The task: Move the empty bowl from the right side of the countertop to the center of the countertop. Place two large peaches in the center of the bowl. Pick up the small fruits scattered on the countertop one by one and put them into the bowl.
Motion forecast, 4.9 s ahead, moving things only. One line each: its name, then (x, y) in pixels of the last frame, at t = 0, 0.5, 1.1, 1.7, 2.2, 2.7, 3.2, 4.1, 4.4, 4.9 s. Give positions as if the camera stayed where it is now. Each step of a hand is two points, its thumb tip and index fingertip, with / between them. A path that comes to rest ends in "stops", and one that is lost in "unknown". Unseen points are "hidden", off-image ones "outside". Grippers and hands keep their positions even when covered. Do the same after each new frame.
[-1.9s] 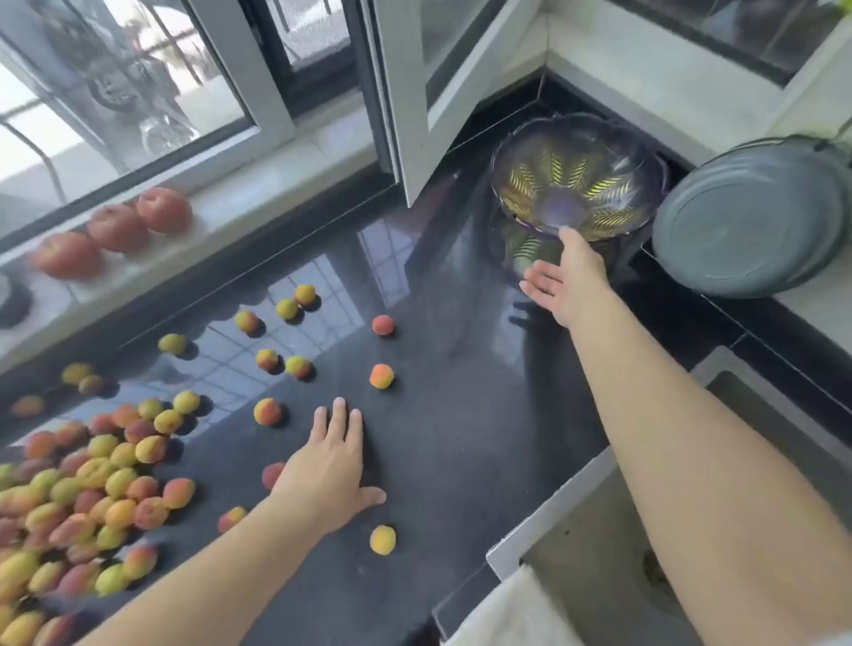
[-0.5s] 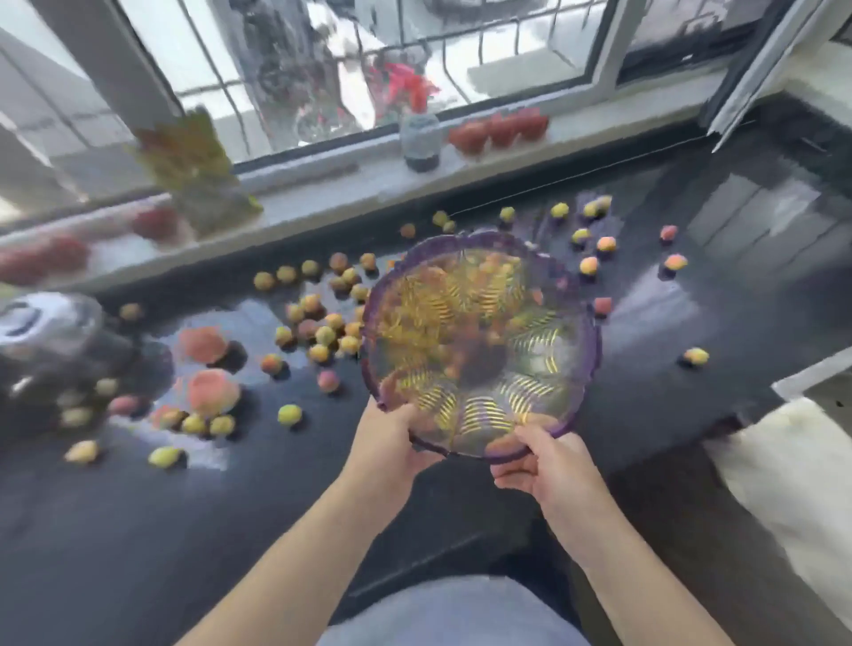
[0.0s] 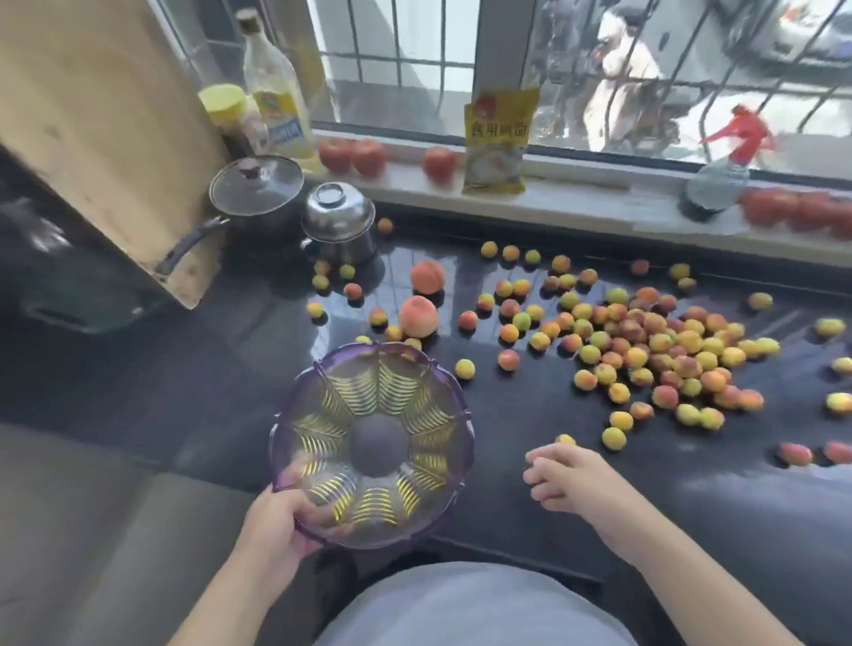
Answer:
purple translucent bowl: (374, 444) (377, 438) (396, 432) (396, 428) (398, 425) (395, 425) (380, 435) (336, 450) (352, 442) (351, 445)
large pale pink peach: (418, 316) (412, 316) (383, 410) (310, 436) stops
large creased peach: (427, 277) (427, 277) (427, 277) (427, 277) (426, 272) (414, 407) (400, 412) (354, 417) stops
small yellow fruit: (465, 369) (465, 369) (465, 369) (465, 369) (465, 369) (465, 369) (465, 369) (382, 419) (373, 435) (358, 460)
left hand: (316, 528)/(332, 463) (317, 502)/(326, 465) (331, 491)/(336, 433) (320, 446)/(333, 419) (322, 447)/(332, 419) (323, 462)/(334, 433) (308, 479)/(325, 445) (279, 514)/(281, 480) (290, 513)/(301, 491) (291, 505)/(300, 491)
right hand: (539, 465)/(525, 465) (419, 320)/(403, 294) (381, 442)/(378, 392) (387, 357)/(384, 328) (421, 291)/(423, 258) (403, 428)/(419, 395) (406, 414)/(411, 382) (376, 431)/(375, 410) (383, 466)/(370, 460) (383, 394)/(404, 401)

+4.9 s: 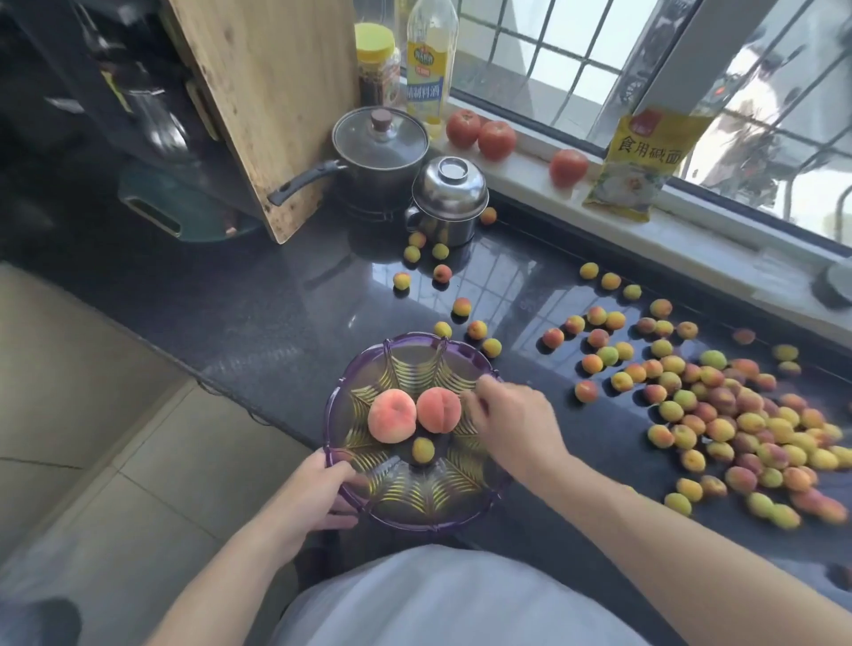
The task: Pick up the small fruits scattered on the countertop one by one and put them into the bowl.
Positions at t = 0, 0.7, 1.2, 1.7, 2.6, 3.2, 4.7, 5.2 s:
small yellow-green fruit: (491, 348) (520, 337) (449, 374) (377, 411) stops
small yellow blushed fruit: (477, 330) (477, 330) (477, 330) (477, 330) (497, 416) hidden (389, 395) (389, 395)
small yellow fruit: (442, 330) (442, 330) (442, 330) (442, 330) (442, 330) (442, 330) (465, 385) (469, 419)
left hand: (351, 475)/(360, 463) (333, 458)/(344, 430) (334, 458)/(346, 433) (344, 459)/(349, 429) (348, 463)/(352, 432) (347, 462)/(353, 432) (353, 393)/(390, 352) (369, 381)/(391, 354)
right hand: (471, 395)/(492, 409) (512, 344)/(520, 332) (454, 447)/(449, 446) (505, 394)/(519, 407) (492, 429)/(485, 411) (474, 442)/(463, 435) (485, 393)/(468, 382) (471, 420)/(474, 411)

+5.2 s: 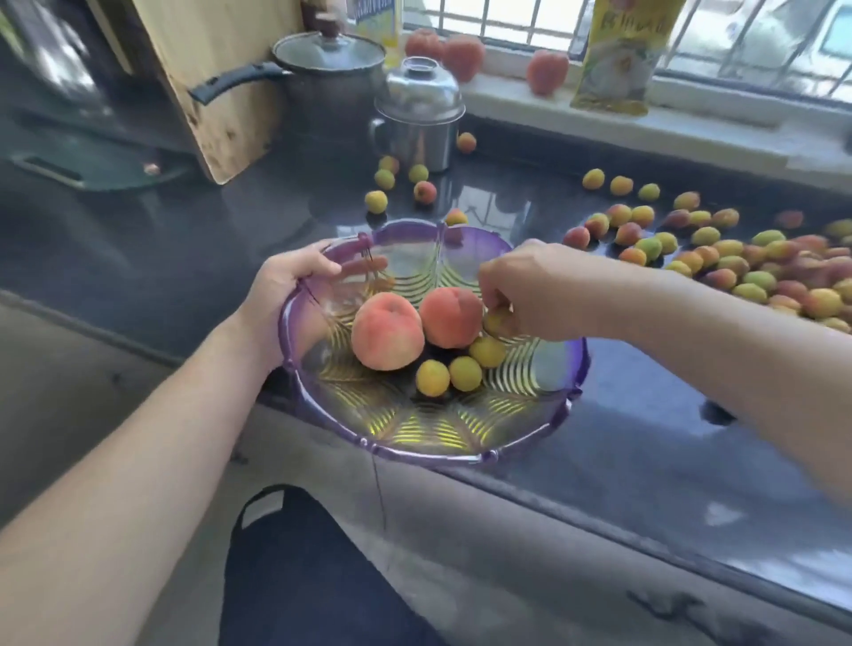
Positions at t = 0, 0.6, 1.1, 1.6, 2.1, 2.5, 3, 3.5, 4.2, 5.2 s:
purple translucent bowl: (434, 342) (329, 322) (334, 318) (338, 317) (339, 326) stops
small yellow fruit: (499, 321) (385, 281) stops
small red-yellow fruit: (455, 218) (453, 224) (391, 182) (376, 262) stops
small yellow fruit: (377, 201) (377, 201) (377, 201) (377, 201) (376, 202) (395, 138) (354, 247) stops
small red-yellow fruit: (425, 193) (425, 193) (425, 193) (425, 193) (425, 193) (425, 193) (425, 193) (425, 193) (317, 198) (298, 275)
left hand: (347, 274)/(374, 251) (216, 272)/(246, 239) (210, 256)/(241, 231) stops
right hand: (502, 316)/(503, 309) (448, 214)/(453, 199) (390, 206)/(359, 181) (392, 249)/(380, 260) (383, 205)/(361, 197) (389, 159)/(372, 139) (368, 239)/(370, 247) (420, 152)/(426, 149) (319, 197)/(294, 196) (390, 206)/(370, 197)

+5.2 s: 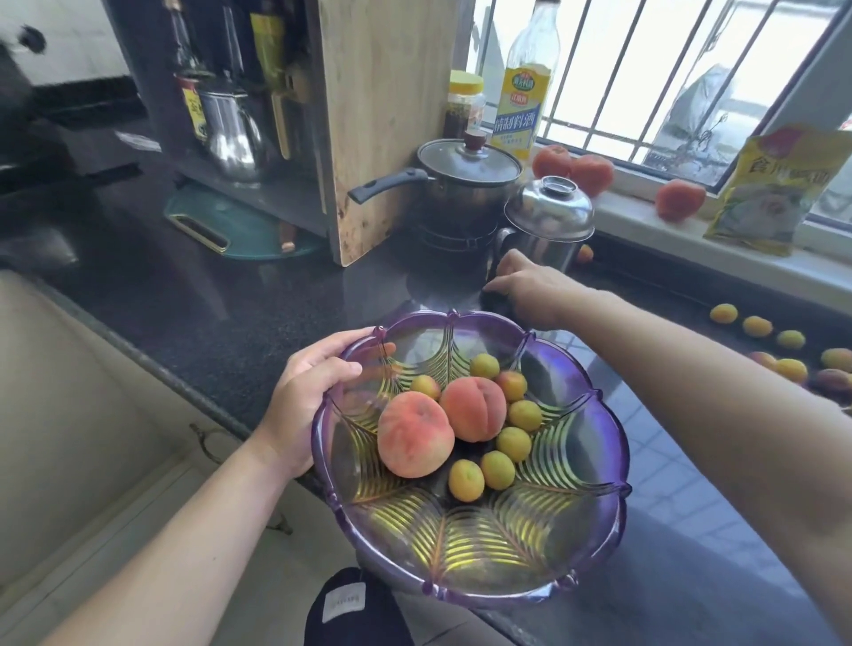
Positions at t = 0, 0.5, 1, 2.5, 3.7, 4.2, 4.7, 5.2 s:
small yellow-green fruit: hidden (506, 252) (441, 375) (450, 374) stops
small orange-yellow fruit: (511, 272) (511, 272) (511, 272) hidden hidden (544, 320) (546, 432) (572, 427)
right hand: (508, 312)/(486, 298) (499, 271)/(486, 242) (444, 362)/(445, 369) (517, 272)/(524, 269) (499, 375)/(464, 351) (551, 328)/(535, 310) (544, 450)/(539, 424) (547, 387)/(565, 382)

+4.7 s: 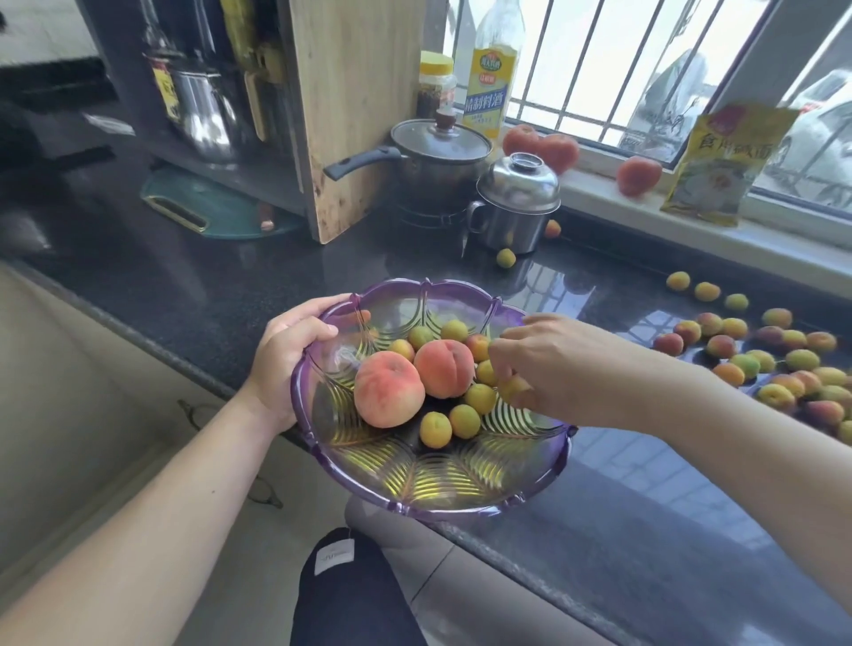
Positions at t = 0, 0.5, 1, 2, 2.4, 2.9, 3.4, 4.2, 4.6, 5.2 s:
purple translucent bowl: (433, 398) (436, 401) (438, 407) (503, 387) (506, 388) (496, 397) (500, 406) (541, 400) (598, 421) (634, 429)
small orange-yellow fruit: (514, 388) (537, 383) stops
small green fruit: (506, 258) (506, 258) (525, 296) (563, 369) (534, 348) (554, 356) stops
small orange fruit: (551, 229) (551, 229) (551, 229) (551, 229) (551, 229) (551, 229) (552, 228) (720, 402) (690, 437) outside
left hand: (334, 326)/(357, 302) (327, 326)/(355, 301) (329, 329)/(355, 303) (405, 389)/(394, 326) (396, 368)/(402, 325) (396, 309)/(418, 296) (396, 308)/(428, 309) (447, 343)/(473, 341) (490, 383)/(500, 374) (534, 406)/(529, 402)
right hand: (507, 397)/(502, 374) (509, 340)/(524, 334) (501, 266)/(502, 260) (571, 374)/(581, 377) (559, 336)/(557, 343) (590, 267)/(572, 260) (548, 238)/(552, 224) (664, 399)/(635, 381) (661, 405)/(659, 409) outside

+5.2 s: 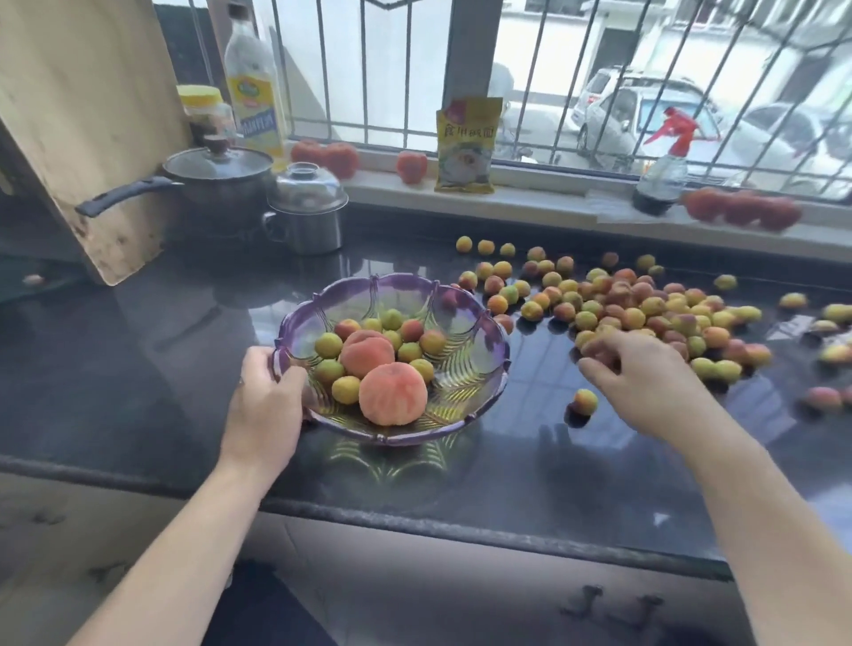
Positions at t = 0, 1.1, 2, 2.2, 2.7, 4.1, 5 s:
purple translucent bowl: (391, 358) (415, 356) (416, 355) (414, 356) (413, 355) (381, 354) (383, 353)
small red fruit: (503, 324) hidden (554, 317) (458, 372) (424, 372) stops
small yellow fruit: hidden hidden hidden hidden (479, 368) (445, 368) (445, 368)
small orange fruit: (498, 305) hidden hidden hidden hidden (497, 317) (432, 390)
left hand: (296, 363)/(302, 363) (327, 356)/(328, 325) (322, 359)/(325, 325) (321, 357)/(329, 327) (319, 356)/(317, 325) (275, 365)/(284, 333) (280, 365)/(279, 335)
right hand: (582, 359)/(581, 351) (499, 330)/(484, 324) (541, 321)/(544, 306) (456, 377)/(444, 359) (481, 379)/(462, 359) (488, 313)/(497, 314) (465, 360)/(461, 354)

